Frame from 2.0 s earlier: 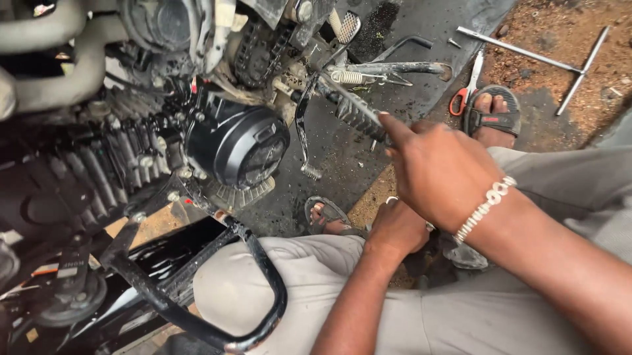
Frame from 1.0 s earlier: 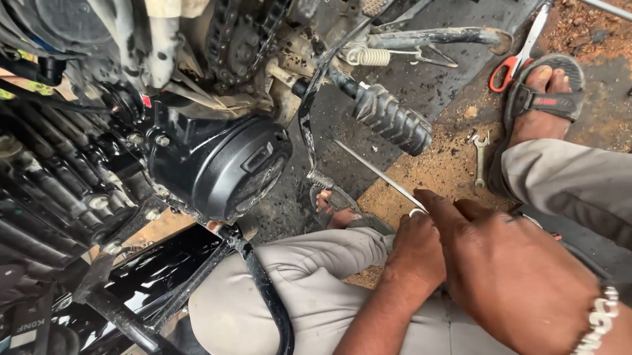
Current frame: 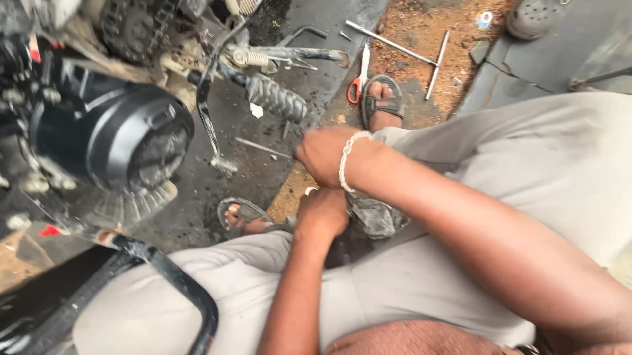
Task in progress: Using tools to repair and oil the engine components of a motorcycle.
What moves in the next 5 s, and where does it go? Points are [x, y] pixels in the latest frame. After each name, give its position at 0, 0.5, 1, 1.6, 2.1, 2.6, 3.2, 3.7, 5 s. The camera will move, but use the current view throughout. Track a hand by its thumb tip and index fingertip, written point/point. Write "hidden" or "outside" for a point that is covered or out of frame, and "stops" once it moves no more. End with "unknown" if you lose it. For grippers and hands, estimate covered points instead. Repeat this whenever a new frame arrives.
yellow-handled screwdriver: [285, 156] hidden hidden [310, 180] stops
black-handled pliers: hidden hidden hidden hidden hidden [390, 109] [234, 132] [205, 141] [218, 133]
black metal sprocket cover: hidden hidden hidden [340, 240] [354, 238] [357, 227] hidden hidden hidden
left hand: [333, 207]/[336, 204] [330, 194]/[330, 173] [321, 204]/[318, 190] [326, 204]/[321, 183] [337, 210]/[335, 192] [345, 196]/[341, 177] [347, 192]/[347, 174] [347, 194]/[347, 177] [327, 230]/[328, 214]
right hand: [312, 165]/[316, 161] [572, 32]/[562, 39] [385, 181]/[392, 171] [469, 154]/[474, 141] unknown

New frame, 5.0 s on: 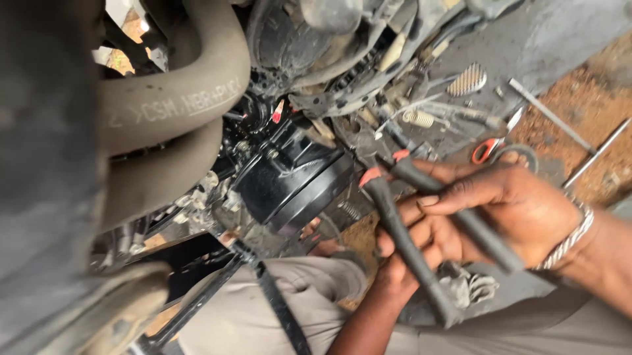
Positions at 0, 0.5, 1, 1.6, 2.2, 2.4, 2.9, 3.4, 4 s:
black-handled pliers: [407, 195] [403, 186] [399, 191] [401, 191] [403, 195] [400, 190] [392, 220] [608, 187] hidden
black metal sprocket cover: hidden hidden hidden hidden hidden hidden [425, 264] [426, 282] [404, 296]
left hand: [382, 249]/[387, 233] [380, 245]/[386, 229] [380, 242]/[386, 226] [378, 239]/[384, 223] [411, 233]/[419, 213] [414, 234]/[422, 214] [418, 238]/[426, 220] [418, 262]/[429, 236] [386, 297]/[385, 259]
right hand: [432, 195]/[377, 176] [407, 171]/[375, 188] [407, 185]/[360, 185] [410, 179]/[364, 184] [403, 183]/[365, 190] [400, 171]/[362, 186] [399, 255]/[366, 222] outside/[618, 183] [552, 241]/[559, 241]

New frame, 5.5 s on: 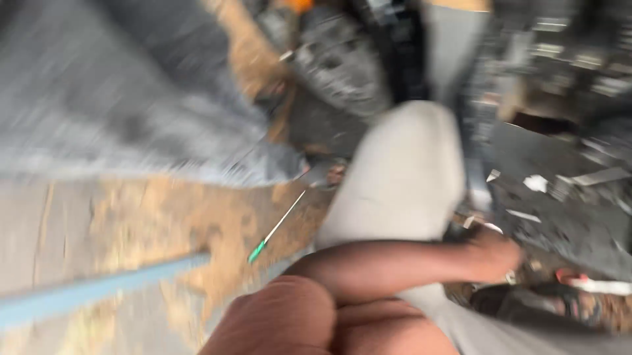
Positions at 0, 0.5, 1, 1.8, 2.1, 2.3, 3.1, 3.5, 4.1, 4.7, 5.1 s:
black metal sprocket cover: hidden hidden hidden [544, 251] [539, 254] [545, 257] outside outside outside outside outside
left hand: [503, 266]/[506, 261] outside [528, 243]/[532, 235] [541, 233]/[573, 233] [542, 235]/[574, 237] [548, 237]/[578, 239] [626, 233]/outside outside outside outside outside

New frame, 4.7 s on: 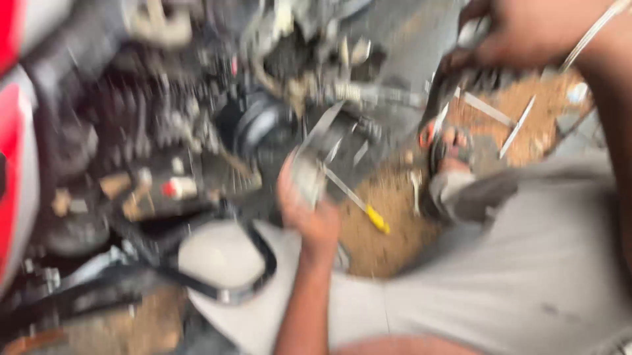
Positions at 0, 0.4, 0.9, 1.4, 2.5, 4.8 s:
grey cloth rag: [464, 69] [463, 26] [370, 59] [357, 90] [421, 23] hidden
black metal sprocket cover: [331, 148] [386, 188] [387, 210] [391, 211] [400, 209] [407, 213]
left hand: [313, 183]/[286, 159] [351, 216]/[329, 183] [377, 217]/[367, 180] [377, 219]/[364, 183] [387, 219]/[374, 181] [389, 220]/[377, 181]
right hand: [451, 68]/[473, 37] [501, 56]/[505, 44] outside [359, 78]/[343, 66] outside unknown

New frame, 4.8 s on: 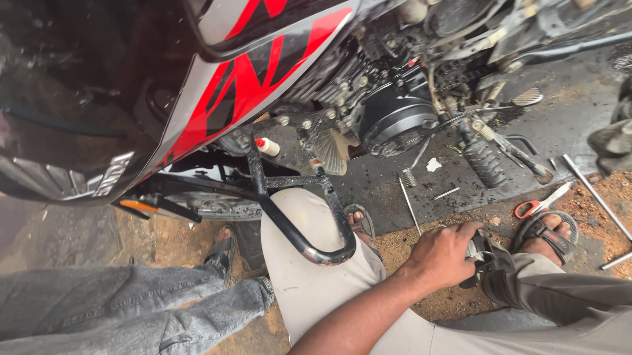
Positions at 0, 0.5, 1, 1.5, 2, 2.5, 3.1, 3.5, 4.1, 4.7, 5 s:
grey cloth rag: hidden [609, 156] [592, 152] [564, 146] [452, 210] [449, 223] [456, 225] [457, 226] [466, 230] [469, 228] [471, 226]
black metal sprocket cover: [488, 262] [488, 254] [485, 265] [472, 257] [478, 262] [452, 266] [453, 263] [454, 265] [453, 272] [460, 269] [464, 266]
red oil can: hidden hidden hidden hidden hidden hidden outside outside [557, 197] [503, 180] [505, 179]
left hand: [466, 260]/[473, 221] [469, 255]/[477, 214] [466, 265]/[477, 221] [448, 258]/[456, 192] [451, 249]/[456, 194] [431, 254]/[468, 208] [437, 256]/[476, 210] [434, 256]/[469, 211] [442, 263]/[479, 217] stops

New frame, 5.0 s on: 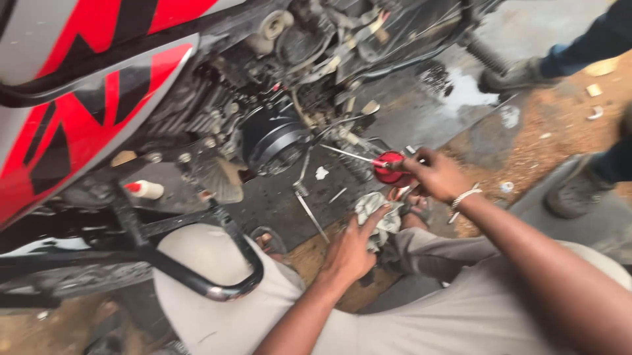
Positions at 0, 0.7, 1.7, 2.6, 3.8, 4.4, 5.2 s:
grey cloth rag: [377, 217] [377, 217] [331, 197] [367, 262] [337, 201] [339, 199] [360, 226]
black metal sprocket cover: [381, 254] [380, 253] [354, 229] [363, 295] [354, 224] [354, 220] [368, 262]
red oil can: [392, 169] [403, 163] [407, 152] [401, 155] [439, 150] [433, 158] [398, 156]
left hand: [367, 255]/[383, 205] [368, 251]/[387, 202] [344, 231]/[343, 193] [348, 268]/[358, 251] [333, 225]/[336, 199] [337, 222]/[338, 196] [354, 251]/[357, 221]
right hand: [401, 164]/[410, 169] [412, 153]/[406, 163] [415, 156]/[421, 157] [419, 157]/[427, 145] [442, 169]/[455, 150] [430, 167]/[448, 160] [404, 146]/[403, 157]

